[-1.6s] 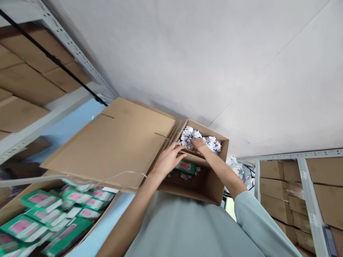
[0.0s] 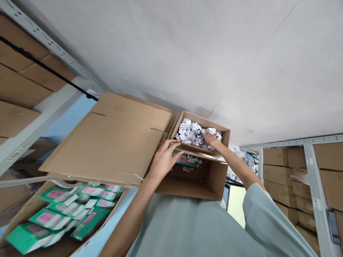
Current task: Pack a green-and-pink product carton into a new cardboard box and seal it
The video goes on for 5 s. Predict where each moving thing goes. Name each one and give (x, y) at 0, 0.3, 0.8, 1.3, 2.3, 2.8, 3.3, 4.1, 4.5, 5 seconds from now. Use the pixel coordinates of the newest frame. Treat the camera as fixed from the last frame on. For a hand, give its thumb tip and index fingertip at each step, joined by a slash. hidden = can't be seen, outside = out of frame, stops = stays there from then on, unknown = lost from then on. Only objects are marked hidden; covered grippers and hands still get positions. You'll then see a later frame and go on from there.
long brown cardboard box: (193, 175) (191, 175) (188, 172) (191, 174) (211, 215) outside outside outside outside outside
wad of crumpled white paper: (211, 135) (213, 138) (185, 164) (177, 159) (202, 192) outside outside outside hidden hidden
left hand: (181, 151)/(181, 145) (181, 151)/(181, 145) (174, 147)/(176, 141) (164, 159)/(159, 148) (182, 196)/(180, 193) (243, 250)/(239, 237) outside/(269, 255) outside outside outside/(276, 256)
right hand: (203, 144)/(204, 140) (212, 139)/(211, 137) (189, 173)/(188, 170) (225, 184)/(227, 190) (241, 244)/(232, 251) outside outside outside outside outside

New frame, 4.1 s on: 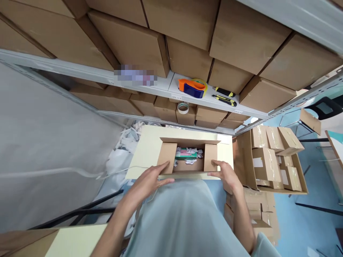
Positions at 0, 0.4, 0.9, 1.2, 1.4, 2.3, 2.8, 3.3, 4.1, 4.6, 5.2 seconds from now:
long brown cardboard box: (189, 158) (183, 154) (179, 156) (175, 152) (173, 153) (177, 156) (178, 154) (177, 153) (162, 154) stops
orange and blue tape dispenser: (193, 88) (193, 88) (193, 88) (193, 88) (193, 88) (193, 88) (193, 88) (193, 88) (186, 85) (186, 113) (167, 150)
left hand: (172, 176)/(171, 162) (170, 154)/(164, 134) (165, 157)/(167, 155) (161, 150)/(162, 147) (158, 151)/(158, 147) (161, 153)/(161, 149) (163, 153)/(162, 148) (160, 148)/(163, 142) (171, 102)/(172, 92) (170, 135)/(173, 127) (144, 168)/(147, 165)
right hand: (207, 172)/(209, 163) (208, 159)/(219, 139) (209, 156)/(210, 153) (204, 155)/(206, 154) (203, 156)/(206, 155) (205, 158)/(207, 155) (206, 158)/(207, 155) (205, 154)/(206, 149) (188, 93)/(192, 85) (180, 120)/(184, 119) (145, 172)/(156, 162)

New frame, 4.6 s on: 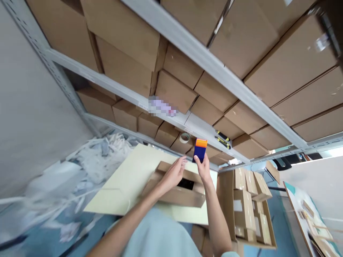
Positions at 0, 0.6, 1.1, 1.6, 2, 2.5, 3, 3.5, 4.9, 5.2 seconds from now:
long brown cardboard box: (177, 187) (177, 187) (177, 187) (177, 187) (177, 187) (177, 187) (171, 181) (168, 184) (176, 187) (176, 187)
orange and blue tape dispenser: (200, 150) (197, 182) (183, 187) (190, 193) (186, 203) (201, 199) (193, 181) (185, 185) (181, 188) (184, 188)
left hand: (184, 166)/(187, 159) (178, 195)/(182, 193) (161, 189)/(166, 174) (173, 193)/(176, 194) (168, 198)/(168, 207) (158, 180)/(155, 187) (158, 173)/(155, 177) (155, 174)/(150, 180) (157, 180)/(156, 178) (156, 179)/(156, 177)
right hand: (196, 155)/(196, 154) (182, 199)/(182, 191) (173, 202)/(177, 194) (187, 206)/(186, 204) (183, 221)/(188, 217) (202, 210)/(205, 210) (192, 187)/(195, 189) (182, 187)/(189, 194) (174, 195)/(184, 197) (178, 196)/(186, 198)

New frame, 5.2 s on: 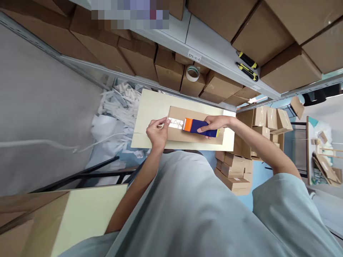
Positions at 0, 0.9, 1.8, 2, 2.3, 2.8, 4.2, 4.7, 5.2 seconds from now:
long brown cardboard box: (193, 126) hidden (189, 127) (195, 125) (198, 123) (195, 124) (202, 124) stops
orange and blue tape dispenser: (201, 127) (250, 135) (233, 134) (235, 132) (239, 99) (217, 46) hidden (216, 46) (216, 46)
right hand: (195, 135)/(205, 136) (253, 139)/(252, 140) (231, 137)/(231, 136) (232, 135)/(233, 135) (238, 106)/(240, 103) (219, 57)/(218, 52) (224, 122)/(226, 117) (225, 122)/(227, 118) (207, 114)/(212, 106)

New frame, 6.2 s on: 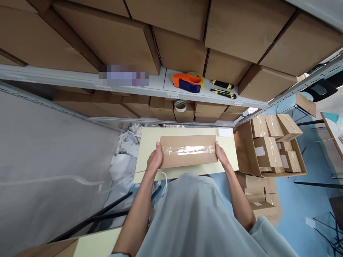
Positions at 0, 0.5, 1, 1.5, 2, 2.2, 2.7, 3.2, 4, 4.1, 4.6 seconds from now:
long brown cardboard box: (189, 151) (195, 145) (194, 151) (195, 151) (194, 151) stops
left hand: (158, 141)/(163, 151) (162, 145)/(170, 149) (170, 155)/(173, 159) (187, 140)/(179, 134) (187, 141)/(178, 134) (187, 141)/(179, 134) (183, 140)/(179, 135) (188, 143)/(180, 135) stops
right hand: (216, 141)/(210, 147) (225, 145)/(216, 145) (216, 158)/(213, 155) (208, 146)/(212, 139) (208, 145)/(212, 138) (207, 145)/(212, 138) (209, 145)/(214, 139) (208, 145)/(215, 137) (208, 145)/(214, 138) (208, 145)/(214, 138) (205, 145)/(214, 138)

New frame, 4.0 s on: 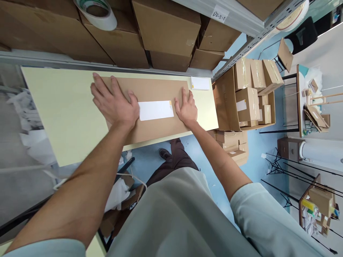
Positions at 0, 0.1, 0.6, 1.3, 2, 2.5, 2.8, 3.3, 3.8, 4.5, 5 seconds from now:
white label sticker: (200, 84) (200, 84) (200, 84) (200, 84) (200, 84) (200, 84) (200, 84) (196, 82) (213, 82) (212, 86) (211, 88)
left hand: (135, 95)/(113, 77) (135, 95)/(113, 77) (134, 94)/(112, 77) (135, 93)/(113, 76) (154, 93)/(129, 75) (203, 83)/(194, 69) (201, 90)/(194, 77) (198, 92)/(195, 83) (202, 94)/(203, 85) stops
right hand: (175, 98)/(184, 88) (175, 98)/(184, 88) (170, 99)/(184, 88) (171, 99)/(183, 87) (193, 93)/(196, 86) (194, 88)/(191, 85) (195, 86)/(191, 88) (197, 81)/(197, 82) (218, 76)/(218, 79) (219, 84)/(218, 87) unknown

